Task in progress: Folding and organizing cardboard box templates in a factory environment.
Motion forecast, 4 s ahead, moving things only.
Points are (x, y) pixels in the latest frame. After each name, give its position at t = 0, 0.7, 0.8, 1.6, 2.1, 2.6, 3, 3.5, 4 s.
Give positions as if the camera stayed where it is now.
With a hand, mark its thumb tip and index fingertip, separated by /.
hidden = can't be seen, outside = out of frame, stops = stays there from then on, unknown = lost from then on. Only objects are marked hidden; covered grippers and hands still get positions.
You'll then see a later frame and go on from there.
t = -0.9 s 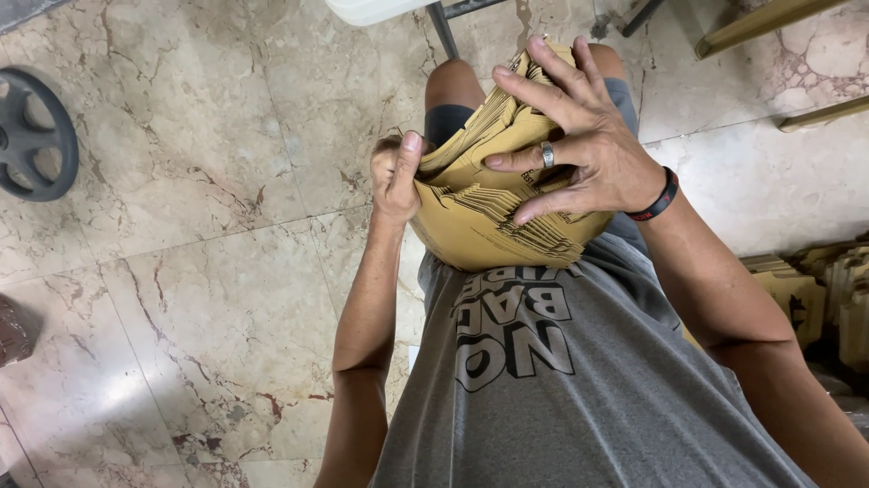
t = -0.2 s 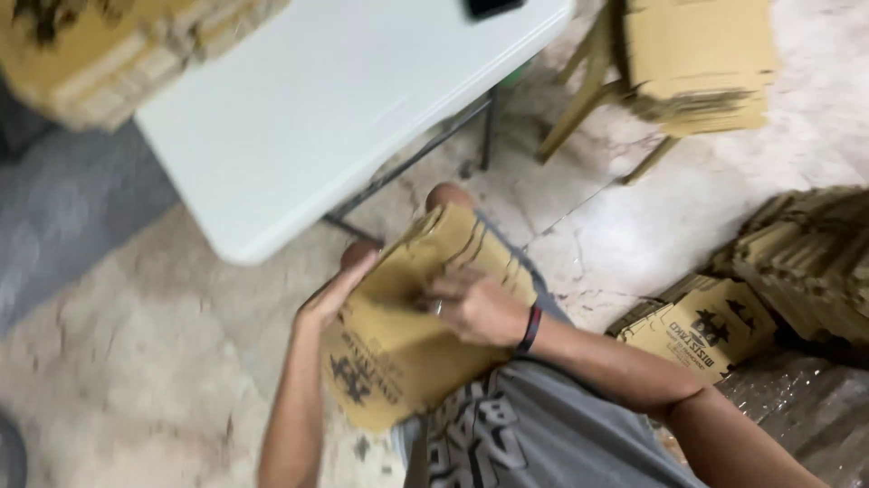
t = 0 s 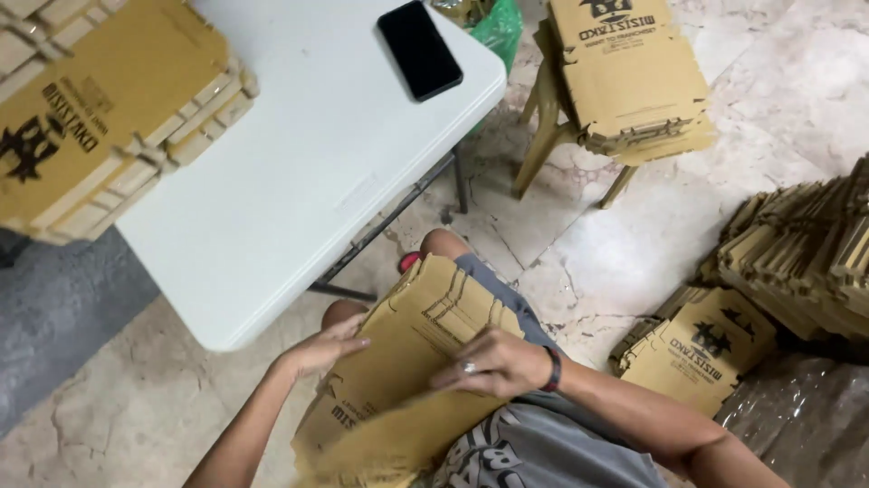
stack of printed cardboard box templates: (401, 352) (424, 337) (427, 334) (408, 387) (379, 376) (394, 374) (390, 363) (76, 160) (64, 112)
single printed cardboard box template: (394, 441) (653, 47) (633, 54) (592, 48) stops
left hand: (384, 334)/(370, 307) (377, 321)/(376, 297) (381, 319)/(378, 294) (264, 428)/(241, 436) (294, 452)/(283, 448) (309, 467)/(279, 445) (323, 436)/(291, 431) outside outside
right hand: (457, 377)/(452, 383) (705, 74)/(703, 78) (691, 95)/(694, 103) (470, 291)/(488, 271) (441, 309)/(440, 286) (492, 317)/(487, 284) (481, 301)/(468, 273) (190, 33)/outside (141, 23)/(155, 16)

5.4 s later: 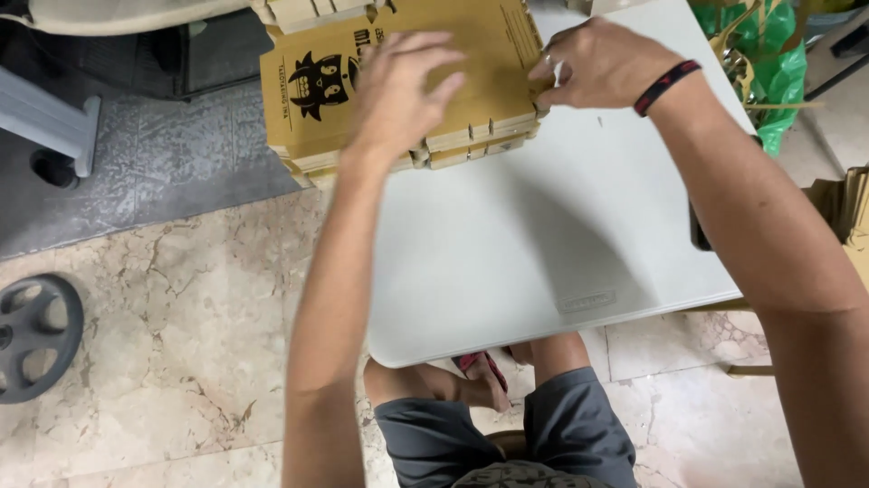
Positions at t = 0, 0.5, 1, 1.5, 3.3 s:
stack of printed cardboard box templates: (401, 79) (404, 81) (404, 87) (402, 81) (415, 63)
left hand: (448, 77)/(454, 56) (501, 117)/(496, 93) (502, 119)/(492, 90) (501, 116)/(491, 103) (505, 111)/(492, 77)
right hand: (552, 91)/(547, 76) (546, 88)/(548, 91) (545, 92)/(547, 90) (543, 91)/(553, 89) outside

